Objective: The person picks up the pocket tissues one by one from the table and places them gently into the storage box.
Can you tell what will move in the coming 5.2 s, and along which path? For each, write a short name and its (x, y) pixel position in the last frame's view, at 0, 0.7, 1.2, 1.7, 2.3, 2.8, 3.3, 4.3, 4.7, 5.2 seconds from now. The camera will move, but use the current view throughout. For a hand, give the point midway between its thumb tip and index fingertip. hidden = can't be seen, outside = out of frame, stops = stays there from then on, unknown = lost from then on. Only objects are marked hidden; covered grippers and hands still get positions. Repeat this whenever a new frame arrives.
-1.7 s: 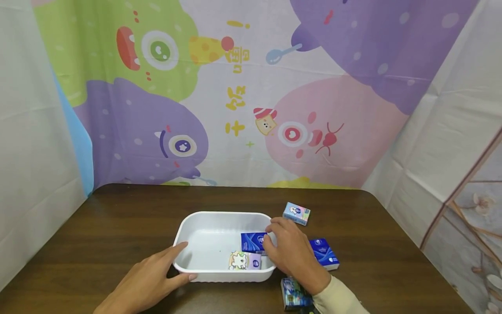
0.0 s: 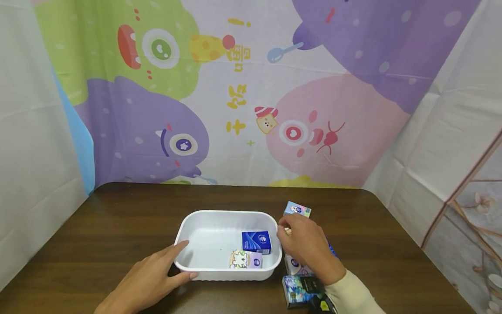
right hand: (276, 223) (282, 224) (284, 228) (283, 230) (282, 232) (281, 233) (281, 234) (282, 234) (282, 234) (284, 231)

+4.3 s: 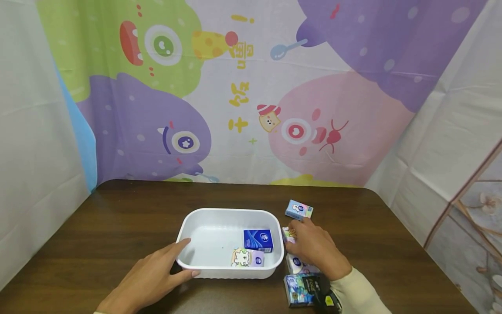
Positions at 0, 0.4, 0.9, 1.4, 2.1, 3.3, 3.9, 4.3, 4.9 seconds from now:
lilac tissue pack with orange cartoon: (292, 237) (291, 236) (291, 232) (291, 229) (290, 226) (288, 223) (286, 221) stops
right hand: (284, 233) (284, 233) (286, 229) (286, 225) (286, 222) (284, 218) (282, 216) (280, 217) (278, 217)

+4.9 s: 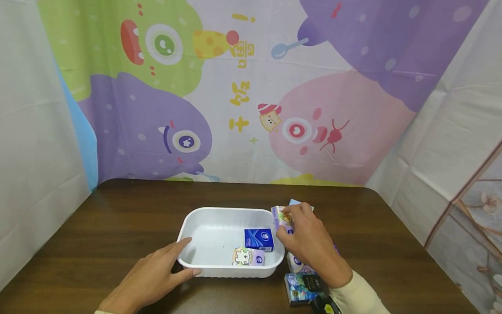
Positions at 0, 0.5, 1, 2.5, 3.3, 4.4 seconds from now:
lilac tissue pack with orange cartoon: (283, 220) (281, 220) (279, 221) (270, 227) (268, 233) (263, 239)
right hand: (278, 216) (277, 216) (275, 217) (268, 224) (263, 227) (258, 231)

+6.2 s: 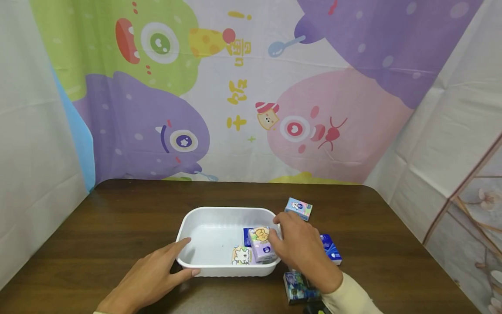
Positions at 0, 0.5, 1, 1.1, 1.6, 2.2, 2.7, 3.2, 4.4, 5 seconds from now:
right hand: (270, 223) (275, 224) (280, 223) (281, 223) (286, 225) (291, 226) (295, 224) (301, 221) (307, 223) (308, 224)

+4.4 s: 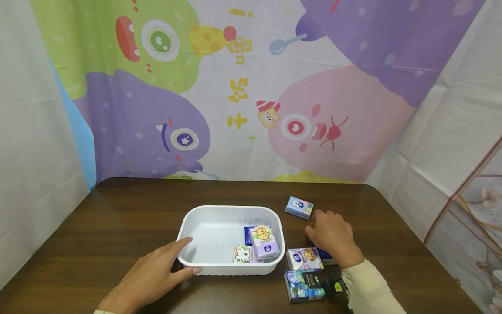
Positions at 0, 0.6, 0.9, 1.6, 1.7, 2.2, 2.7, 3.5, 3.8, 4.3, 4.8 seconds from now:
dark blue tissue pack: (325, 253) (325, 253) (325, 253) (325, 253) (324, 253) (321, 249) (318, 240) (314, 233) (310, 230) (302, 230) (294, 228)
right hand: (307, 222) (309, 223) (310, 225) (309, 229) (308, 228) (308, 226) (307, 221) (305, 212) (302, 209) (297, 209) (290, 207)

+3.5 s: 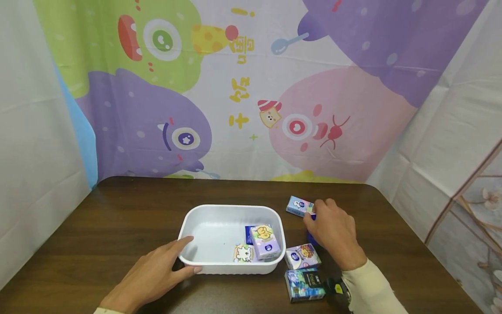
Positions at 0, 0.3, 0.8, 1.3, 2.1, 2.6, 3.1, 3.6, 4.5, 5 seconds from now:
dark blue tissue pack: (315, 232) (311, 229) (302, 228) (295, 226) (269, 226) (250, 231) (235, 238) (228, 244) (216, 246) (217, 246)
right hand: (306, 212) (303, 209) (298, 209) (291, 206) (266, 205) (251, 212) (237, 219) (231, 225) (226, 233) (231, 231)

